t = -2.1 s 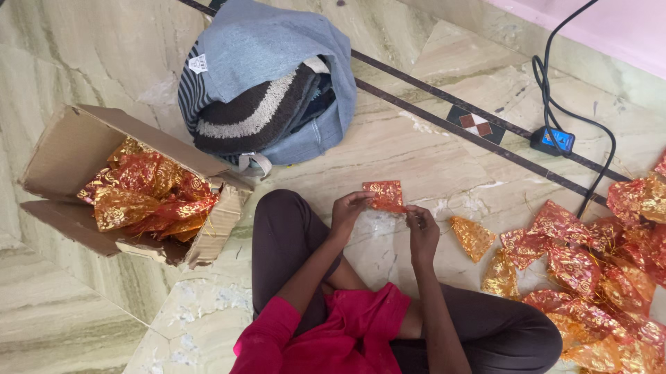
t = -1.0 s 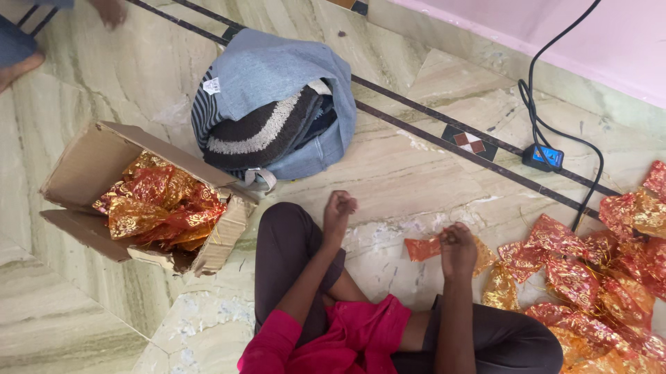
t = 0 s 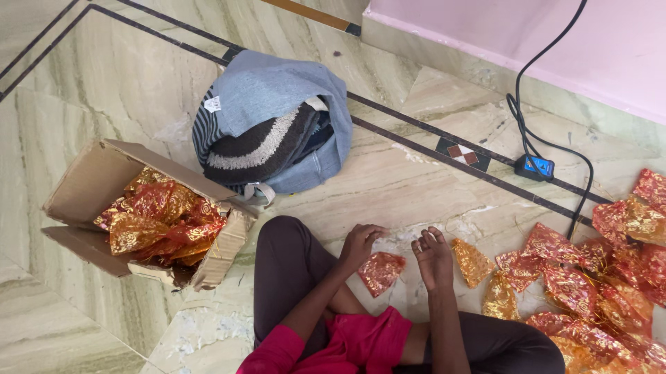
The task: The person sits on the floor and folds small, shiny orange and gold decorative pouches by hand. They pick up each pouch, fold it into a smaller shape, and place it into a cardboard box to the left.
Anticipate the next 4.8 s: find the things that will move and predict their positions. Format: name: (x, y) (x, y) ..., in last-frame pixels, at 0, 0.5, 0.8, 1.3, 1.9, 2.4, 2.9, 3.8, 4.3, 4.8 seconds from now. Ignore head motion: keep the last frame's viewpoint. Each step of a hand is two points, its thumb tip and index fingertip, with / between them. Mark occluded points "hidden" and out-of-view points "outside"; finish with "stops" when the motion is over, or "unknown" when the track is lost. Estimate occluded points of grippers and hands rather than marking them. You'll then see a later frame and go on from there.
red and gold drawstring pouch: (381, 272) (389, 276) (408, 282) (388, 252) (382, 247) (391, 237) (396, 245) (297, 186) (146, 222) (147, 221)
orange and gold drawstring pouch: (471, 263) (471, 263) (471, 263) (471, 263) (471, 263) (471, 263) (471, 263) (464, 240) (470, 262) (417, 252)
left hand: (381, 235)/(385, 230) (402, 269)/(408, 255) (411, 296)/(415, 275) (394, 250)/(399, 232) (391, 238)/(390, 222) (376, 224)/(378, 218) (369, 226)/(373, 216) (261, 194)/(267, 185) (194, 244)/(154, 236) (345, 221)/(346, 207)
right hand: (430, 237)/(431, 230) (423, 241)/(424, 231) (434, 243)/(436, 226) (427, 235)/(430, 227) (401, 237)/(400, 230) (409, 236)/(409, 231) (446, 230)/(447, 226) (455, 236)/(466, 229) (441, 250)/(458, 231) (413, 245)/(428, 237)

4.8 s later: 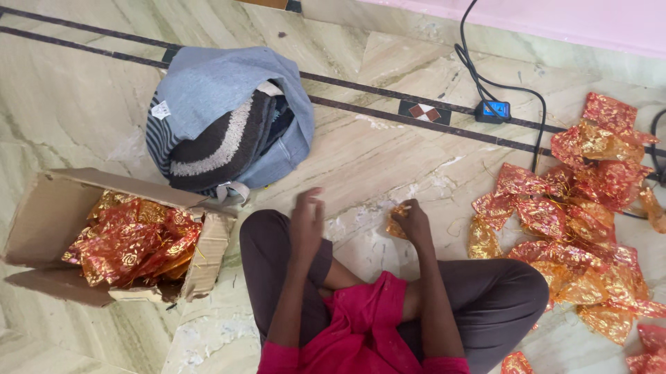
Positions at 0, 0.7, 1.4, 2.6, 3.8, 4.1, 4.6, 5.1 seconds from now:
orange and gold drawstring pouch: (399, 220) (367, 236) (374, 236) (383, 243) (390, 250) (394, 252) (389, 246) (388, 251)
left hand: (321, 206)/(319, 192) (362, 218)/(364, 218) (363, 218)/(363, 207) (366, 215)/(367, 218) (368, 222)/(371, 223) (371, 220)/(374, 227) (374, 218)/(377, 218) (375, 219)/(379, 226)
right hand: (393, 215)/(405, 204) (376, 222)/(378, 213) (377, 217)/(376, 206) (387, 210)/(383, 213) (398, 209)/(393, 224) (410, 203)/(402, 226) (401, 209)/(393, 222) (413, 205)/(395, 220)

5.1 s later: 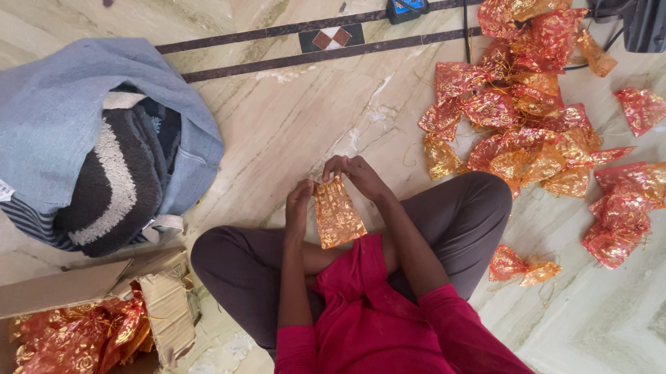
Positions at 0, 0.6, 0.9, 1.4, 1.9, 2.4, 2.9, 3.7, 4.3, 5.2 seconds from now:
orange and gold drawstring pouch: (337, 213) (332, 214) (330, 204) (323, 203) (317, 189) (306, 190) (238, 207) hidden hidden (92, 319)
gold drawstring pouch: (441, 158) (441, 158) (441, 158) (441, 158) (441, 158) (441, 158) (441, 158) (441, 158) (436, 169) (331, 197)
left hand: (310, 184)/(319, 188) (293, 183)/(307, 193) (297, 181)/(305, 182) (287, 181)/(289, 172) (259, 189)/(251, 186) (256, 191)/(252, 185) (194, 231)/(192, 214) (92, 335)/(81, 353) (180, 245)/(132, 285) (323, 183)/(319, 180)
right hand: (342, 156)/(331, 178) (346, 162)/(338, 181) (332, 170)/(328, 172) (335, 163)/(326, 163) (357, 143)/(354, 141) (340, 153)/(344, 150) (352, 194)/(346, 174) (439, 167)/(442, 148) (424, 165)/(432, 147) (341, 180)/(338, 168)

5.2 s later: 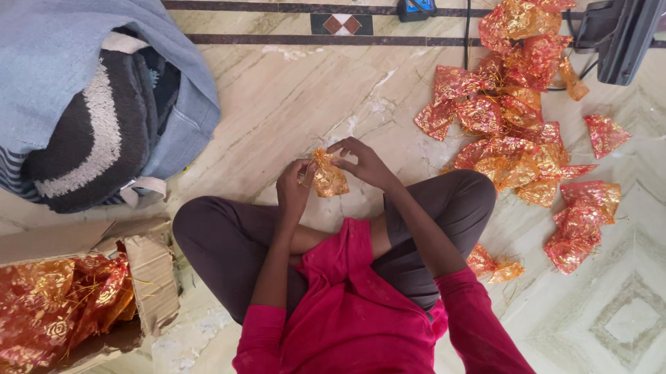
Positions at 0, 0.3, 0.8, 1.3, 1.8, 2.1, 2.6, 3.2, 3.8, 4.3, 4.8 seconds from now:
gold drawstring pouch: (329, 176) (332, 174) (330, 174) (334, 148) (329, 170) (331, 171) (332, 202) (331, 200) (332, 198) (335, 205) (342, 209)
left hand: (314, 166)/(310, 162) (319, 169)/(313, 164) (315, 168)/(312, 162) (302, 164)/(290, 149) (319, 172)/(318, 160) (318, 173)/(313, 169) (319, 175)/(319, 173) (321, 178)/(317, 177) (312, 172)/(307, 173) (322, 179)/(319, 176) (324, 182)/(320, 173)
right hand: (333, 165)/(332, 152) (332, 164)/(334, 154) (334, 163)/(337, 157) (355, 147)/(353, 139) (340, 163)/(338, 155) (347, 152)/(343, 142) (336, 166)/(336, 173) (336, 160)/(337, 172) (327, 169)/(328, 169) (323, 177)/(324, 177) (319, 174)/(334, 181)

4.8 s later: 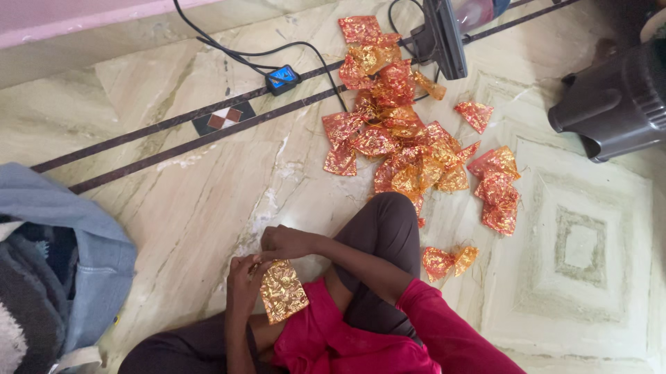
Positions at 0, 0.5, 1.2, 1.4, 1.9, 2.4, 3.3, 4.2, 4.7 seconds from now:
gold drawstring pouch: (282, 291) (285, 278) (285, 273) (283, 274) (283, 274) (280, 276) (281, 281) (268, 294) (267, 303)
left hand: (268, 264)/(261, 257) (272, 270)/(267, 258) (270, 266)/(261, 261) (268, 267)/(260, 261) (264, 267)/(260, 259) (265, 266)/(260, 258) (265, 264)/(260, 271) (260, 270)/(255, 269) (261, 278)/(258, 275)
right hand: (259, 259)/(278, 257) (262, 257)/(290, 248) (267, 253)/(284, 248) (267, 253)/(280, 248) (269, 254)/(280, 248) (268, 257)/(286, 249) (271, 260)/(285, 253) (268, 265)/(264, 261) (270, 274)/(266, 268)

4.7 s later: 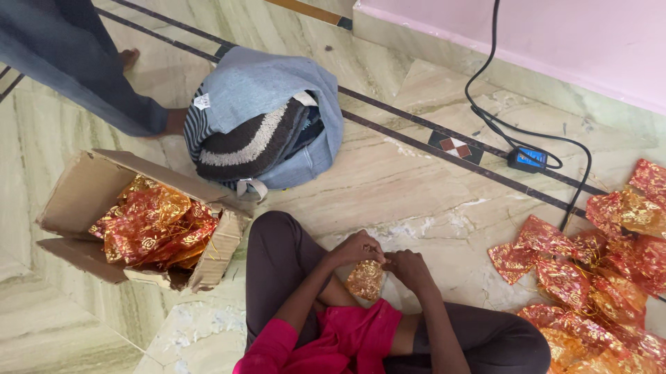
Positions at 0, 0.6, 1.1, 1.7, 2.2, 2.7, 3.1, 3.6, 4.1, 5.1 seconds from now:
gold drawstring pouch: (364, 279) (366, 273) (371, 262) (374, 262) (375, 254) (370, 254) (372, 250) (369, 255) stops
left hand: (381, 261)/(380, 256) (372, 252)/(363, 248) (361, 239)/(367, 236) (362, 240)/(368, 239) (363, 235)/(369, 230) (363, 239)/(373, 229) (358, 237)/(373, 226) (360, 233)/(366, 227) (362, 226)/(370, 226) (355, 233)/(355, 232)
right hand: (385, 266)/(386, 260) (384, 267)/(385, 253) (390, 256)/(389, 249) (399, 256)/(389, 245) (400, 250)/(388, 238) (395, 247)/(388, 240) (394, 243)/(391, 238) (390, 246)/(388, 241) stops

